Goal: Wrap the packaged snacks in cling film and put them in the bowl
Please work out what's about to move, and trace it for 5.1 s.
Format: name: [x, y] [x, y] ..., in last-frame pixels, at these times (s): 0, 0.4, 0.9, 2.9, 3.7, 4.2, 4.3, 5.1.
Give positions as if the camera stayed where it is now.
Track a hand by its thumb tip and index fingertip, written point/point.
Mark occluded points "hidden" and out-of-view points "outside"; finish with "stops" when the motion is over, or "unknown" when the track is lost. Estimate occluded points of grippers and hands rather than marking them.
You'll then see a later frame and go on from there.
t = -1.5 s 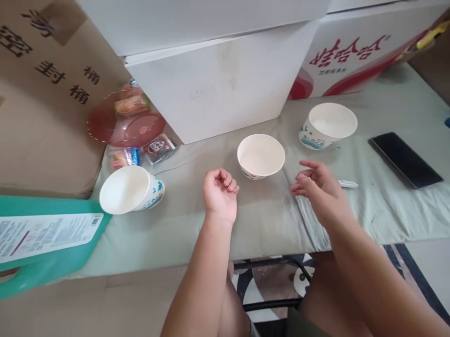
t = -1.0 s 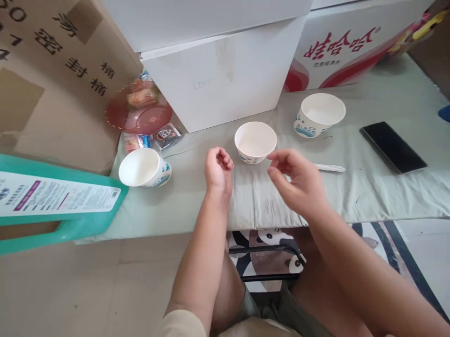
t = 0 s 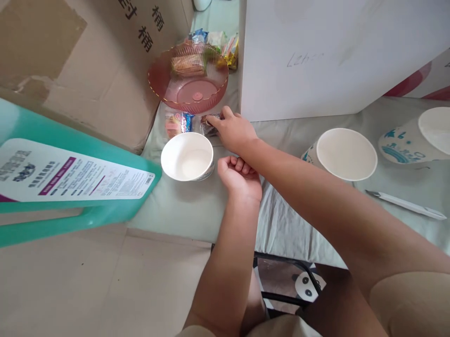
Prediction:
white paper cup with teal print: [342, 156] [342, 156] [342, 156] [184, 149] [192, 149] stops
brown and white snack packets: [210, 125] [331, 169] [360, 194] [321, 193] [322, 192] [321, 193] [324, 193] [394, 193]
clear cling film sheet: [210, 125] [327, 171] [359, 196] [320, 194] [320, 194] [319, 195] [322, 194] [391, 194]
translucent pink plastic bowl: [188, 78] [188, 78] [188, 78] [188, 78] [191, 71] outside outside [347, 137]
left hand: [233, 157]/[231, 167] [240, 150]/[248, 173] [379, 204]/[362, 181] [195, 178]/[192, 170] [203, 105]/[205, 95] [156, 18]/outside unknown
right hand: [221, 130]/[207, 121] [340, 176]/[318, 161] [385, 202]/[360, 192] [334, 196]/[334, 182] [335, 193]/[333, 180] [335, 194]/[331, 181] [338, 194]/[335, 181] [419, 196]/[415, 184]

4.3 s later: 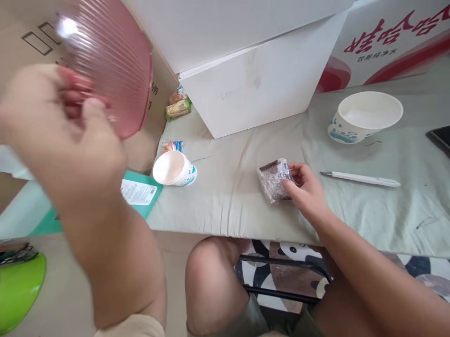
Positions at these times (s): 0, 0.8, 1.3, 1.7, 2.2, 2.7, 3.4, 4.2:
brown and white snack packets: [276, 181] [337, 171] [341, 176] [336, 191] [329, 202] [318, 197] stops
clear cling film sheet: [274, 183] [335, 172] [338, 178] [335, 192] [329, 202] [316, 196] stops
translucent pink plastic bowl: [156, 79] [272, 136] stops
white utility knife: [361, 179] [361, 179] [361, 179] [361, 179] [362, 170] [354, 192] [338, 206] [368, 177]
right hand: [281, 180]/[284, 170] [351, 170]/[351, 160] [357, 176]/[353, 169] [360, 191]/[353, 185] [362, 182]/[363, 177] [360, 203]/[352, 201] [343, 209]/[331, 206] [373, 182]/[367, 173]

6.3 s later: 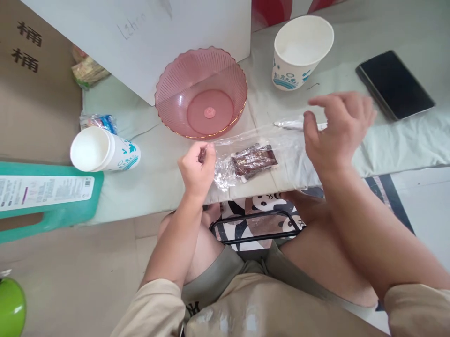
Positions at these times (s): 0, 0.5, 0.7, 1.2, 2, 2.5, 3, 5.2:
brown and white snack packets: [254, 161] [254, 161] [254, 161] [251, 161] [273, 160] [206, 115] stops
clear cling film sheet: [250, 154] [250, 147] [252, 147] [249, 182] [247, 169] [259, 168] [263, 168] [270, 174]
left hand: [211, 144]/[212, 152] [244, 171]/[239, 157] [235, 174]/[233, 180] [236, 189]/[241, 183] [224, 176]/[228, 154] [227, 175]/[233, 154] [225, 175]/[232, 146] [221, 163]/[214, 168]
right hand: [310, 113]/[307, 109] [285, 151]/[274, 149] [295, 160]/[288, 164] [265, 166]/[257, 161] [270, 167]/[267, 147] [201, 119]/[190, 81] [297, 194]/[287, 176] [325, 174]/[317, 178]

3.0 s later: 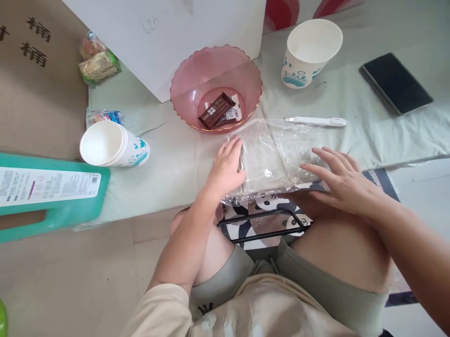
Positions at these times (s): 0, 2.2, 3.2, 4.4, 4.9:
clear cling film sheet: [274, 161] [284, 165] [285, 169] [259, 152] [259, 135]
left hand: [236, 169]/[242, 141] [237, 154]/[228, 160] [244, 161]/[242, 138] [242, 141]/[240, 135] [250, 144]/[246, 147]
right hand: [309, 186]/[299, 168] [337, 164]/[328, 168] [341, 168]/[373, 137] [277, 142]/[279, 149] [271, 151]/[267, 144]

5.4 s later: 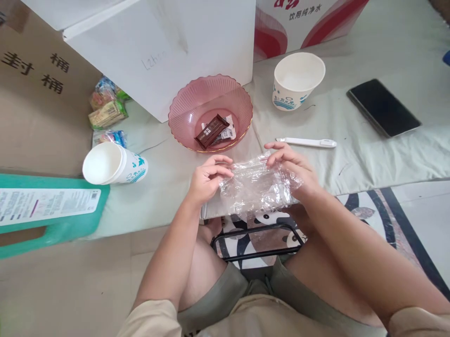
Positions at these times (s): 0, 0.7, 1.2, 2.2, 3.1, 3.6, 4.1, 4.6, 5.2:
clear cling film sheet: [255, 185] [231, 183] [228, 181] [220, 177] [242, 169] [245, 164] [240, 174] [240, 171] [246, 168]
left hand: [228, 175]/[233, 176] [208, 162]/[211, 160] [204, 160]/[204, 154] [194, 154]/[193, 146] [226, 163]/[218, 153] [238, 166]/[234, 165] [219, 167]/[218, 166] [228, 172]/[224, 158] [245, 168]/[244, 164]
right hand: [271, 162]/[267, 168] [244, 162]/[229, 139] [237, 160]/[221, 135] [223, 159]/[208, 130] [248, 155]/[244, 128] [255, 157]/[258, 153] [255, 161]/[256, 160] [257, 164]/[259, 148] [246, 168]/[245, 161]

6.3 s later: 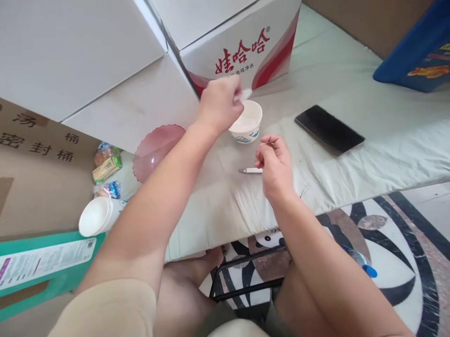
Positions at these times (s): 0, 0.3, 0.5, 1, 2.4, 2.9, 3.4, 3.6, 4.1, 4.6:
clear cling film sheet: [245, 95] hidden hidden hidden hidden hidden [236, 125] stops
film-wrapped pink and blue snack packets: [108, 190] [108, 190] [108, 190] [108, 190] [108, 190] [75, 185] [221, 196] [213, 194] [221, 198] [204, 196]
left hand: [232, 113]/[236, 106] [246, 130]/[247, 124] [253, 119]/[253, 118] [245, 122]/[249, 126] unknown
right hand: [258, 145]/[261, 143] [259, 146]/[261, 143] [257, 148]/[260, 144] [254, 148]/[255, 147] [94, 196]/[92, 192] [83, 194]/[83, 185] [218, 203]/[213, 196] [221, 213]/[208, 206] [234, 204]/[220, 203] [257, 174]/[255, 169]

